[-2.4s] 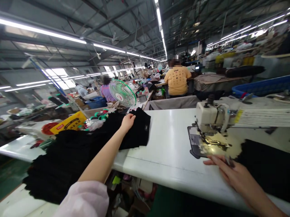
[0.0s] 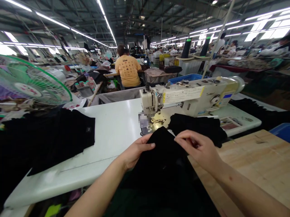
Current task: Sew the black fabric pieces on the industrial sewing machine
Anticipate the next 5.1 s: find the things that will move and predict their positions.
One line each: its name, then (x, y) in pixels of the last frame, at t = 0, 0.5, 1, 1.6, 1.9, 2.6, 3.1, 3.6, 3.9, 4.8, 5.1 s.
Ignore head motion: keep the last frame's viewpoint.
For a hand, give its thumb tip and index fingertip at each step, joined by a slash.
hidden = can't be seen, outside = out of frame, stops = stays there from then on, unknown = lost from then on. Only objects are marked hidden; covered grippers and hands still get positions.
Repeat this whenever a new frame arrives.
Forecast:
black fabric piece with label: (162, 160) (162, 155) (166, 148) (165, 153) (166, 156) (166, 156) (167, 157) (169, 159) (168, 158) (167, 159) (165, 163)
small metal thread snips: (193, 142) (174, 130) (178, 126) (177, 131) (177, 138) (178, 135) (178, 134) (175, 135) (177, 135) (178, 137) (176, 145)
left hand: (157, 147)/(161, 136) (159, 139)/(161, 134) (159, 144)/(164, 130) (162, 135)/(164, 136) (160, 135)/(162, 139) (158, 136)/(160, 142) (160, 139)/(162, 144) (159, 140)/(161, 143) (157, 140)/(161, 140) (160, 141)/(163, 137) (154, 138)/(156, 140)
right hand: (176, 144)/(175, 147) (163, 136)/(166, 136) (164, 134)/(167, 133) (163, 135)/(167, 137) (164, 139)/(169, 141) (166, 144)/(170, 143) (164, 142)/(168, 141) (164, 148)/(166, 147) (164, 140)/(168, 142) (164, 139)/(164, 142) (162, 147)/(161, 145)

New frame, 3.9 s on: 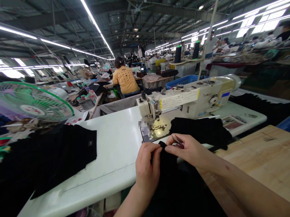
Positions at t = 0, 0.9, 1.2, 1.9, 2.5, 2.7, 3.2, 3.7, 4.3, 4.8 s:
black fabric piece with label: (169, 170) (168, 171) (166, 174) (148, 168) (153, 164) (158, 164) (147, 164) (150, 162) (149, 159) (149, 159)
small metal thread snips: (178, 142) (179, 144) (177, 153) (183, 139) (169, 138) (169, 143) (168, 153) hidden hidden hidden
left hand: (158, 149)/(161, 150) (160, 150)/(163, 146) (154, 148)/(156, 150) (119, 148)/(119, 145) (130, 146)/(128, 137) (149, 143)/(155, 139) (143, 129)/(145, 133) (148, 132)/(149, 133) (148, 129)/(148, 131) (148, 128)/(148, 131)
right hand: (164, 149)/(169, 150) (164, 148)/(165, 151) (163, 157)/(163, 154) (166, 144)/(165, 144) (158, 140)/(157, 142) (155, 140)/(153, 141) (161, 163)/(163, 163) (158, 147)/(154, 144) (157, 145)/(154, 141) (158, 144)/(153, 140)

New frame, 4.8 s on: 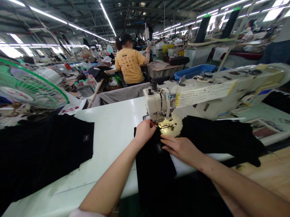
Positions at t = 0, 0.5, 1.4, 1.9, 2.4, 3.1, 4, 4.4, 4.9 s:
small metal thread snips: hidden hidden (161, 213) outside outside (163, 181) (178, 163) (187, 169) (187, 166)
left hand: (153, 126)/(153, 128) (150, 124)/(151, 124) (147, 201)/(149, 201) (146, 205)/(148, 215) (144, 208)/outside (140, 205)/outside (146, 206)/outside (147, 206)/(149, 216) (141, 200)/(143, 214)
right hand: (165, 147)/(160, 142) (166, 145)/(161, 141) (154, 202)/(153, 199) (151, 205)/(143, 196) (160, 205)/(145, 201) (169, 177)/(161, 172) (177, 170)/(175, 162) (181, 178)/(181, 182) (176, 172)/(181, 180)

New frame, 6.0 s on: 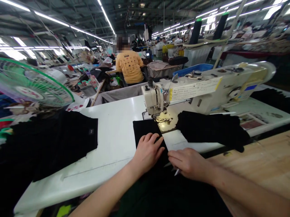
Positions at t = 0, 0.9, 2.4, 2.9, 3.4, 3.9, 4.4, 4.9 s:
black fabric piece with label: (147, 137) (144, 125) (135, 127) (111, 133) (70, 136) stops
black fabric piece with label: (212, 128) (212, 128) (212, 128) (212, 128) (212, 128) (205, 116) (175, 141) (160, 147)
small metal thread snips: (176, 171) hidden hidden hidden hidden hidden (211, 117) (195, 144)
left hand: (162, 147)/(164, 138) (157, 140)/(160, 135) (136, 126)/(135, 127) (103, 126)/(102, 127) (128, 125)/(125, 116) (165, 145)/(169, 142) (164, 122)/(164, 121) (132, 135)/(138, 130)
right hand: (175, 161)/(173, 164) (163, 139)/(162, 137) unknown

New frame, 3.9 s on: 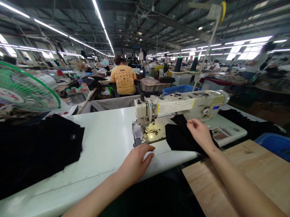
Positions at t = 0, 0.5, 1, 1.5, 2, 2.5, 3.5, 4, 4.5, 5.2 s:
black fabric piece with label: (187, 129) (160, 149) (148, 155) (139, 164) (152, 174) (157, 180) (155, 176) (156, 182) (154, 184) (154, 184)
small metal thread snips: hidden (186, 128) (176, 150) (180, 139) (173, 151) (173, 151) (174, 151) (169, 156) (167, 159) (163, 157)
left hand: (152, 153)/(156, 151) (152, 131)/(152, 131) (124, 142)/(129, 138) (120, 160)/(119, 161) (155, 158)/(154, 160) (155, 160)/(155, 165) (145, 155)/(146, 153) (153, 160)/(155, 159) (150, 162)/(151, 163) (148, 161)/(153, 160)
right hand: (188, 124)/(185, 125) (174, 129)/(179, 136) (166, 161)/(176, 159) (168, 145)/(168, 142) (159, 154)/(162, 151) (160, 166)/(163, 163) (157, 161)/(163, 161) (156, 159)/(155, 165) (153, 165)/(157, 167) (150, 162)/(150, 166)

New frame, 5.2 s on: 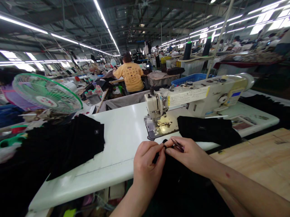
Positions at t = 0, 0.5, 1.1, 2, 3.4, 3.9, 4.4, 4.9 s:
black fabric piece with label: (170, 169) (159, 157) (157, 154) (159, 156) (156, 153) (157, 153) (156, 147) (153, 147)
small metal thread snips: (177, 145) (187, 141) (182, 145) (175, 150) hidden hidden hidden (159, 179)
left hand: (163, 149)/(167, 148) (138, 140)/(137, 140) (134, 141)/(132, 139) (151, 128)/(153, 130) (152, 125)/(153, 127) (152, 124)/(152, 127) (150, 126)/(149, 123) (152, 177)/(149, 173)
right hand: (165, 150)/(164, 154) (173, 146)/(176, 147) (170, 136)/(166, 133) (163, 159)/(170, 161) (160, 136)/(156, 133) (160, 135)/(155, 133) (162, 136)/(158, 134) (156, 169)/(152, 169)

